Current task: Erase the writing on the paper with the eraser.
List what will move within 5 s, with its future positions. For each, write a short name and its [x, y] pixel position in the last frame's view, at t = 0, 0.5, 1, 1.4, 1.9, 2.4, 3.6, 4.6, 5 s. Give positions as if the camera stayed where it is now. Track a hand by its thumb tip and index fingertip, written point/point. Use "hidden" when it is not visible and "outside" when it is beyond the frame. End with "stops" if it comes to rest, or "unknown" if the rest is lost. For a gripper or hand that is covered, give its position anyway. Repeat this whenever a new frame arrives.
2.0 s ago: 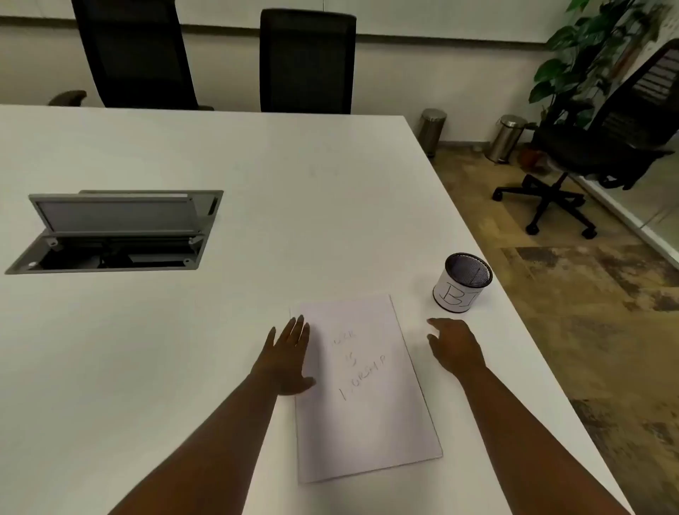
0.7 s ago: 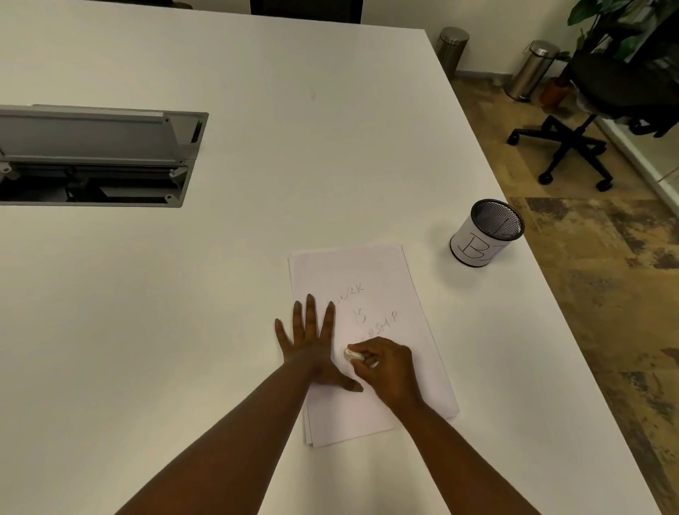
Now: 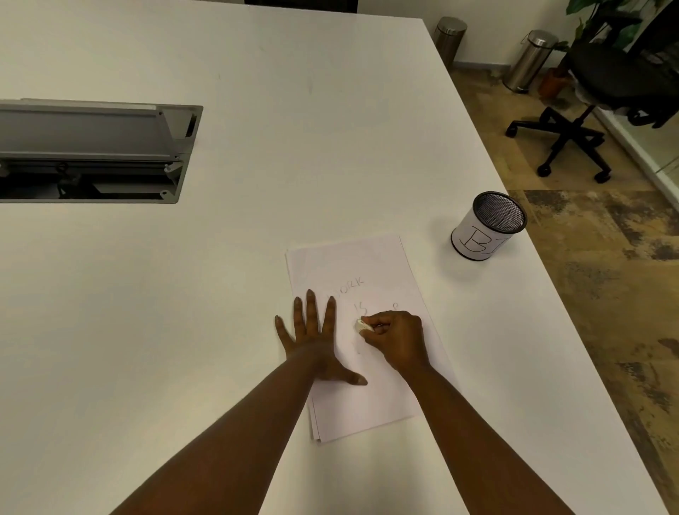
small white eraser: [363, 325] [355, 333] [351, 330] [369, 356] [389, 312] [391, 313] [396, 301] [380, 324] [399, 304]
right hand: [362, 329]/[368, 316] [350, 337]/[353, 326] [349, 330]/[349, 318] [363, 362]/[367, 349] [387, 316]/[390, 309] [385, 318]/[389, 311] [393, 301]/[401, 297] [377, 328]/[384, 320] [397, 302]/[404, 301]

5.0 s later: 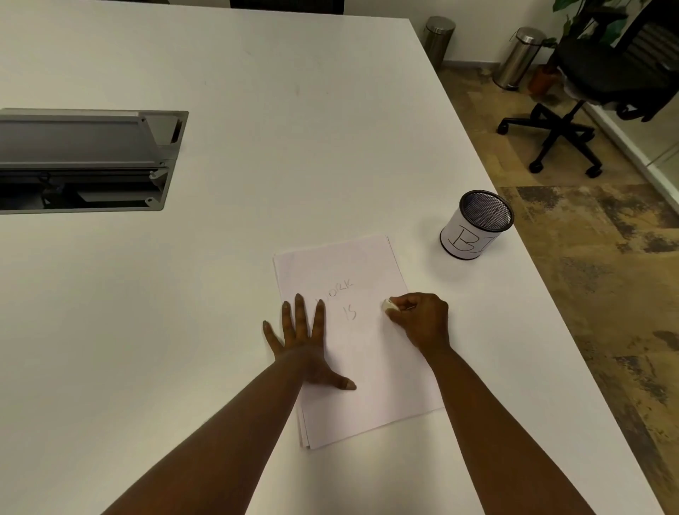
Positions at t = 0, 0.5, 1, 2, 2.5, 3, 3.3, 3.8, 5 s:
small white eraser: [388, 306] [389, 306] [385, 310] [356, 324] [362, 336] [362, 316] [367, 327] [366, 339] [345, 335]
left hand: [353, 390]/[317, 302] [352, 391]/[318, 301] [353, 390]/[317, 301] [361, 370]/[317, 290] stops
right hand: [386, 304]/[394, 302] [384, 307]/[393, 301] [384, 319]/[389, 309] [350, 325]/[358, 315] [358, 340]/[366, 330] [358, 317]/[367, 310] [363, 328]/[371, 320] [360, 340]/[367, 330] [341, 334]/[348, 333]

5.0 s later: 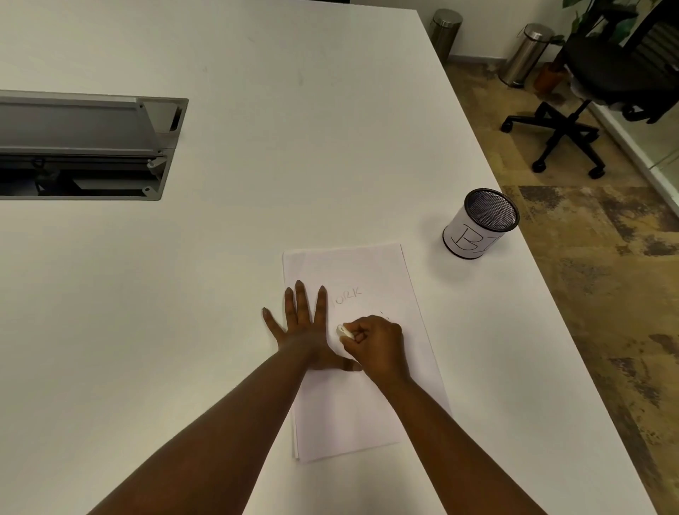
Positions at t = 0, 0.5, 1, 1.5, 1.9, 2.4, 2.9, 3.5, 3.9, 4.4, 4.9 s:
small white eraser: [345, 332] [358, 326] [369, 317] [351, 307] [325, 296] [332, 310] [343, 309] [338, 304] [365, 285] [360, 281] [368, 279]
left hand: [359, 368]/[319, 286] [360, 370]/[319, 286] [360, 351]/[314, 281] [350, 348]/[304, 266] stops
right hand: [340, 332]/[348, 330] [353, 329]/[361, 325] [363, 319]/[372, 314] [347, 309]/[354, 304] [320, 295]/[326, 289] [327, 308]/[335, 304] [339, 312]/[349, 305] [333, 304]/[340, 304] [363, 283]/[369, 285] [357, 279]/[362, 282] [364, 278]/[371, 282]

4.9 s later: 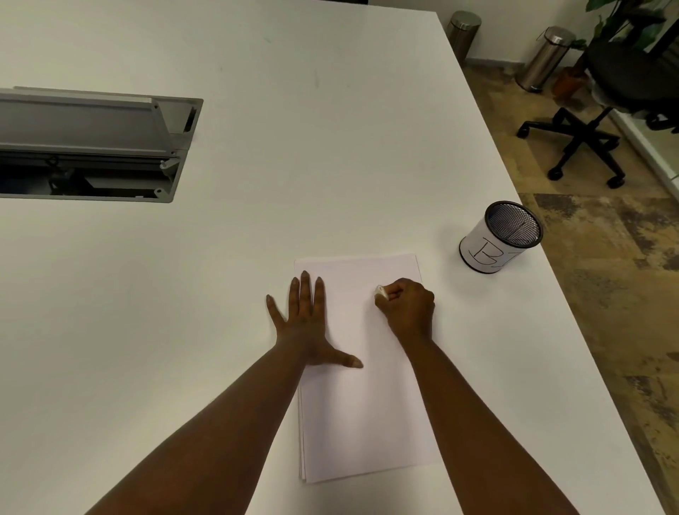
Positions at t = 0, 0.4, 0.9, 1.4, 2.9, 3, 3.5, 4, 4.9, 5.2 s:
small white eraser: [381, 292] [369, 294] [372, 295] [349, 335] [395, 330] [399, 331] [398, 337] [382, 329] [357, 308] [355, 315]
left hand: [361, 364]/[316, 277] [361, 364]/[317, 276] [361, 365]/[316, 276] [358, 364]/[317, 277] [395, 331]/[414, 333] [398, 337]/[410, 340] [391, 333]/[396, 329] [379, 380]/[314, 296] [369, 377]/[314, 299] [374, 379]/[313, 299]
right hand: [377, 290]/[385, 295] [366, 295]/[373, 299] [369, 294]/[375, 298] [343, 336]/[351, 338] [399, 325]/[402, 324] [400, 324]/[404, 325] [399, 336]/[400, 337] [382, 328]/[384, 325] [355, 302]/[353, 296] [357, 308]/[351, 304]

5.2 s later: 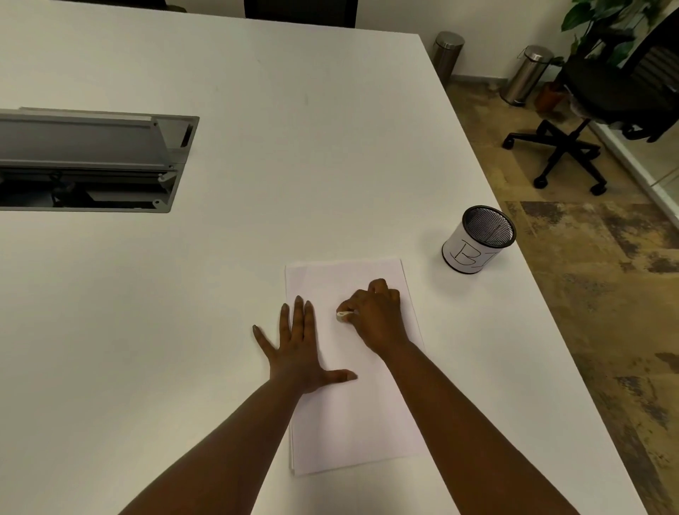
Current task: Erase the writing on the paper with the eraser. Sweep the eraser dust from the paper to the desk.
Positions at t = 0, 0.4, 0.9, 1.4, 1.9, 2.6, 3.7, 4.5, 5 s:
small white eraser: [344, 314] [362, 355] [383, 331] [380, 349] [369, 363] [374, 331] [386, 328] [441, 291] [447, 296]
left hand: [360, 372]/[303, 300] [351, 401]/[305, 303] [350, 404]/[306, 304] [349, 404]/[305, 305] [349, 403]/[305, 304] [350, 403]/[305, 304] [379, 326]/[380, 320] [364, 330]/[371, 317] [365, 319]/[368, 298]
right hand: [344, 308]/[340, 305] [360, 356]/[362, 350] [380, 332]/[385, 335] [377, 351]/[381, 351] [365, 368]/[368, 364] [370, 338]/[374, 332] [389, 333]/[391, 324] [442, 299]/[446, 291] [455, 302]/[453, 295]

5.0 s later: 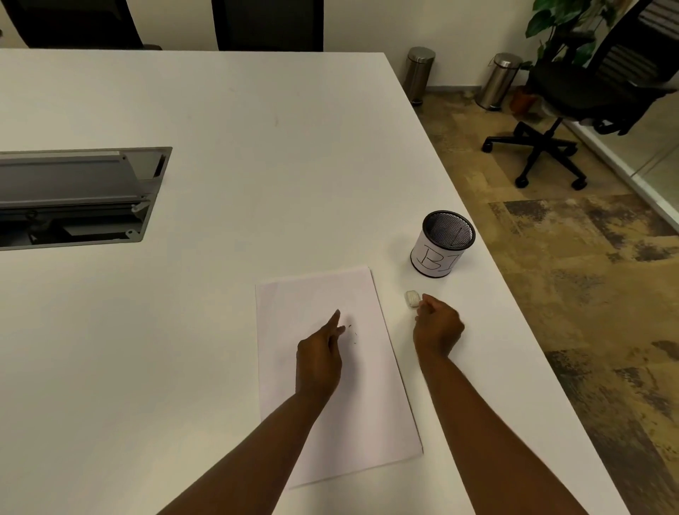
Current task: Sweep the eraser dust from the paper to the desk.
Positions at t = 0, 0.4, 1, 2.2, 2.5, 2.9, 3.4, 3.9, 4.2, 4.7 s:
stack of white paper: [331, 368] [331, 368] [331, 368] [355, 367] [361, 360] [356, 354] [347, 349] [333, 342] [334, 337] [328, 339]
left hand: [331, 330]/[334, 309] [328, 342]/[337, 329] [278, 373]/[253, 369] [312, 361]/[314, 351] [316, 360]/[317, 347] [309, 357]/[307, 341] [300, 350]/[295, 334] [285, 348]/[282, 335] [286, 346]/[284, 331] [277, 349]/[276, 336]
right hand: [423, 306]/[421, 299] [345, 354]/[342, 343] [369, 372]/[382, 347] [317, 394]/[339, 332] [326, 373]/[351, 319] [332, 366]/[370, 317] [349, 372]/[385, 324] [338, 387]/[351, 335] [376, 408]/[402, 351] [395, 370]/[397, 361]

